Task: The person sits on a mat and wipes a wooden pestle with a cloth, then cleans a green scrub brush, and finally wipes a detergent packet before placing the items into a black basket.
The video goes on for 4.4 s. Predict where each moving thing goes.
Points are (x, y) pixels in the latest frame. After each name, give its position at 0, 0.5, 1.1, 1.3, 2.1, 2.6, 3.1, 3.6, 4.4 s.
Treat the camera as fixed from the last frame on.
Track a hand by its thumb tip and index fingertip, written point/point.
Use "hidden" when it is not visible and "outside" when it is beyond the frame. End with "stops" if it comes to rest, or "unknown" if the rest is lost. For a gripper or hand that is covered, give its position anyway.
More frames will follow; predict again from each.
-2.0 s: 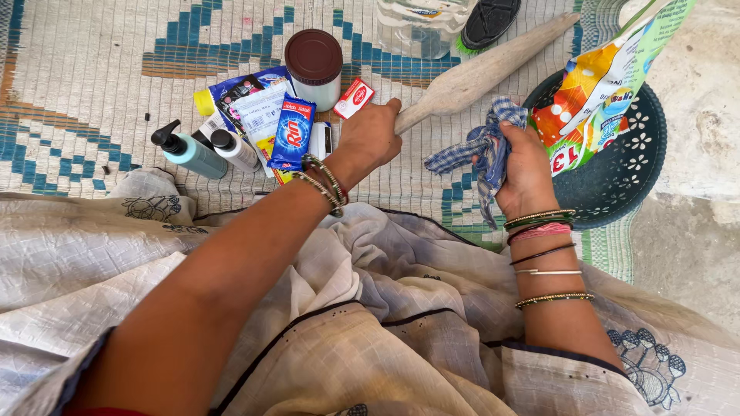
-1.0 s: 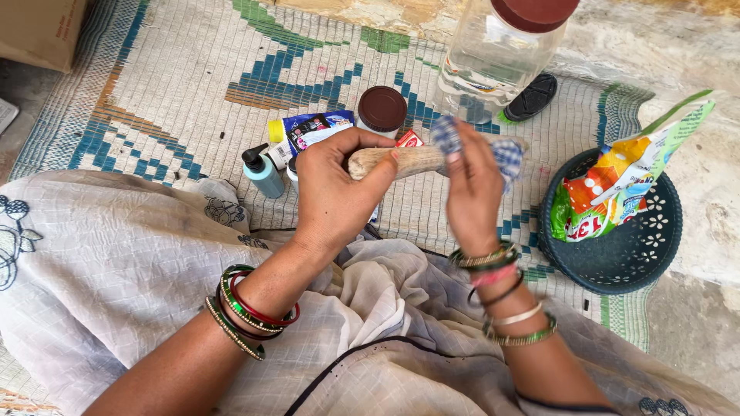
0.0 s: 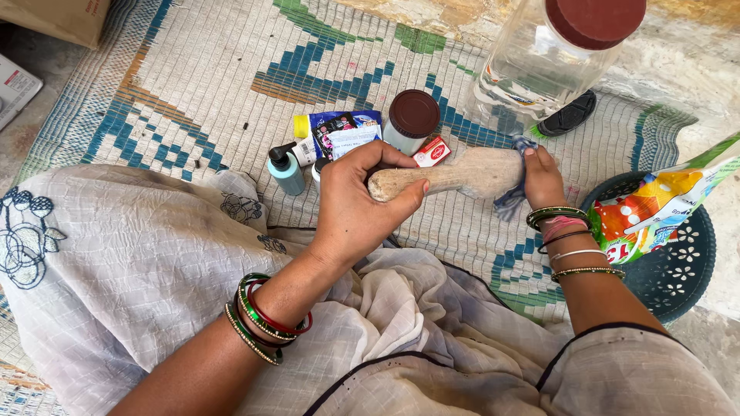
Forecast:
wooden pestle: (465, 173) (448, 167) (463, 131) (456, 133) (465, 179) (451, 175) (471, 177) (459, 170) (444, 164)
blue checked cloth: (516, 173) (454, 147) (483, 120) (477, 124) (479, 163) (466, 171) (516, 155) (514, 150) (469, 143)
left hand: (424, 184)/(412, 170) (430, 175)/(410, 149) (604, 305)/(599, 273) outside/(694, 370) (375, 403)/(389, 411) (439, 161)/(444, 131) (399, 210)/(415, 186) (383, 189)/(396, 164) (405, 176)/(402, 165)
right hand: (523, 137)/(519, 139) (446, 161)/(444, 144) (454, 143)/(469, 122) (452, 148)/(467, 128) (466, 198)/(465, 167) (438, 190)/(452, 156) (510, 144)/(510, 147) (519, 141)/(520, 141) (462, 162)/(466, 153)

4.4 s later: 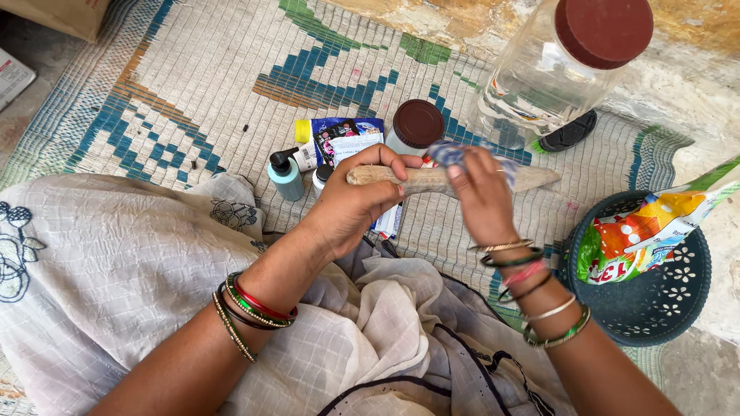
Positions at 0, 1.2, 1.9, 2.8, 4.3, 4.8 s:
wooden pestle: (439, 180) (416, 180) (409, 178) (446, 201) (406, 193) (467, 217)
blue checked cloth: (465, 157) (499, 200) (497, 200) (414, 141) (498, 206) (424, 161)
left hand: (399, 191)/(396, 180) (334, 114)/(338, 120) (325, 113)/(322, 116) (334, 116)/(336, 119) (275, 111)/(315, 146) (292, 122)/(326, 150)
right hand: (457, 176)/(461, 167) (503, 194)/(513, 192) (483, 186)/(480, 185) (381, 192)/(392, 151) (469, 198)/(476, 188) (397, 202)/(403, 180)

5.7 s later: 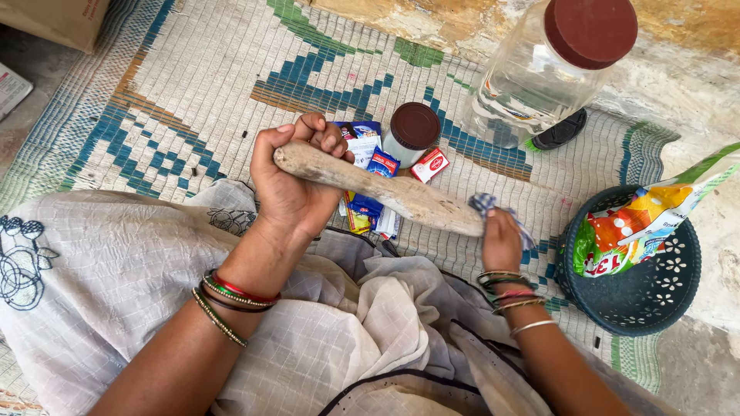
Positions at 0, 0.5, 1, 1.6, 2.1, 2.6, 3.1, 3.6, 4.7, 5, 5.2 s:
wooden pestle: (400, 194) (382, 185) (399, 178) (408, 191) (406, 193) (416, 201) (395, 194) (418, 199) (409, 207) (410, 204) (407, 211)
blue checked cloth: (488, 208) (434, 177) (433, 166) (479, 196) (504, 212) (476, 187) (426, 177) (479, 192) (476, 207) (445, 206) (419, 184)
left hand: (286, 124)/(314, 131) (296, 112)/(314, 146) (297, 94)/(325, 136) (309, 106)/(322, 135) (291, 112)/(305, 139) (299, 123)/(314, 148) (302, 120)/(322, 148) (306, 116)/(327, 146) (295, 131)/(319, 164) (301, 110)/(340, 139) (299, 103)/(334, 142)
right hand: (496, 207)/(487, 213) (413, 205)/(420, 179) (422, 186)/(429, 173) (469, 191)/(469, 195) (505, 208)/(508, 202) (457, 192)/(456, 181) (422, 203)/(425, 176) (477, 197)/(475, 196) (497, 195)/(488, 214) (472, 202)/(466, 210) (462, 217)/(460, 226)

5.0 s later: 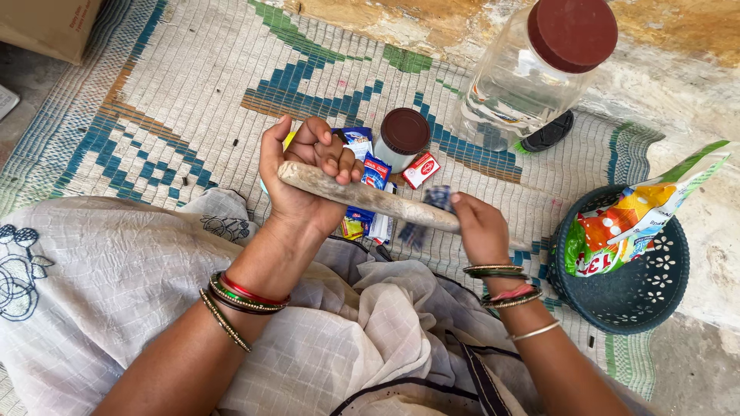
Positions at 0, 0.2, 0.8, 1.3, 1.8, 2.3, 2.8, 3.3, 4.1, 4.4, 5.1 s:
wooden pestle: (393, 206) (391, 213) (374, 194) (392, 187) (392, 197) (391, 203) (373, 196) (401, 205) (394, 205) (393, 208) (383, 210)
blue checked cloth: (432, 206) (405, 185) (386, 181) (446, 199) (484, 219) (419, 184) (390, 182) (485, 208) (484, 197) (427, 193) (396, 185)
left hand: (281, 116)/(320, 143) (279, 109)/(315, 146) (257, 128)/(291, 138) (257, 134)/(307, 130) (271, 126)/(300, 129) (278, 145)/(314, 133) (296, 150)/(334, 125) (291, 154)/(332, 128) (261, 117)/(302, 166) (254, 120)/(288, 168) (227, 131)/(259, 158)
right hand: (458, 201)/(454, 210) (449, 217)/(447, 225) (399, 200)/(402, 183) (451, 192)/(455, 187) (487, 213)/(487, 213) (430, 196)/(430, 194) (399, 203)/(408, 190) (489, 208)/(492, 204) (486, 203)/(489, 208) (444, 207)/(443, 214) (427, 210)/(428, 207)

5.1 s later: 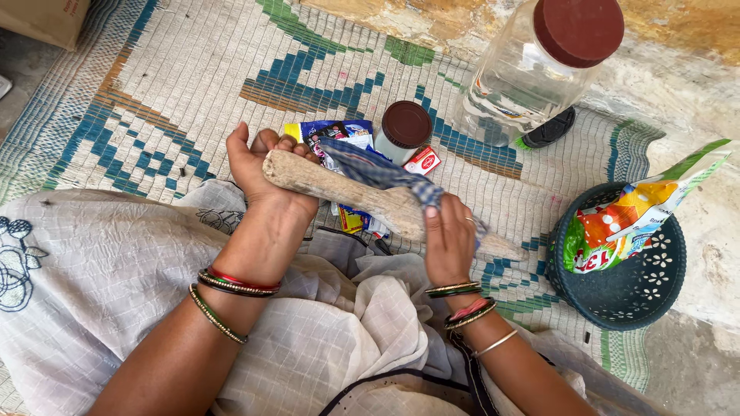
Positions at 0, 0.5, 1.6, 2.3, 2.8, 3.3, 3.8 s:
wooden pestle: (391, 208) (391, 190) (390, 186) (372, 153) (336, 149) (348, 159) (358, 162)
blue checked cloth: (405, 183) (448, 197) (490, 221) (444, 188) (463, 194) (450, 200) (453, 194)
left hand: (240, 123)/(271, 151) (251, 101)/(277, 125) (259, 101)/(299, 116) (226, 101)/(247, 99) (187, 121)/(198, 122) (181, 119)/(212, 107) (244, 106)/(218, 117)
right hand: (436, 209)/(436, 206) (424, 201)/(440, 188) (478, 220)/(491, 215) (451, 214)/(460, 188) (473, 207)/(471, 201) (460, 215)/(458, 209) (465, 208)/(463, 199)

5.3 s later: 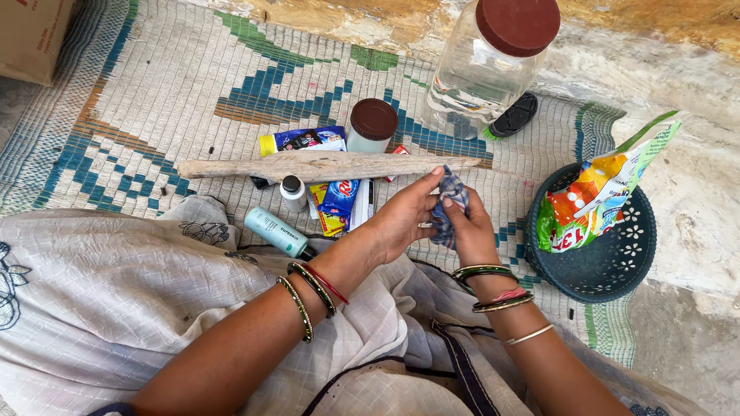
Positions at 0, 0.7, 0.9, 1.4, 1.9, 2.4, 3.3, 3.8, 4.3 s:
blue checked cloth: (449, 206) (506, 168) (495, 157) (490, 156) (473, 191) (454, 232) (439, 235) (399, 235) (420, 224)
black and green scrub brush: (512, 117) (512, 117) (512, 117) (512, 125) (468, 219) (472, 219) (417, 227) (385, 222) (398, 222)
left hand: (433, 172)/(453, 190) (483, 196)/(468, 193) (463, 225)/(439, 217) (464, 241)/(438, 224) (441, 252)/(431, 224) (445, 254)/(440, 211) (408, 242)/(418, 214) (392, 240)/(391, 211) (402, 240)/(394, 207)
right hand: (446, 201)/(447, 188) (517, 169)/(511, 152) (507, 158)/(499, 142) (497, 155)/(497, 155) (483, 261)/(461, 247) (455, 247)/(455, 229) (440, 245)/(448, 230) (406, 246)/(401, 226) (421, 235)/(428, 217)

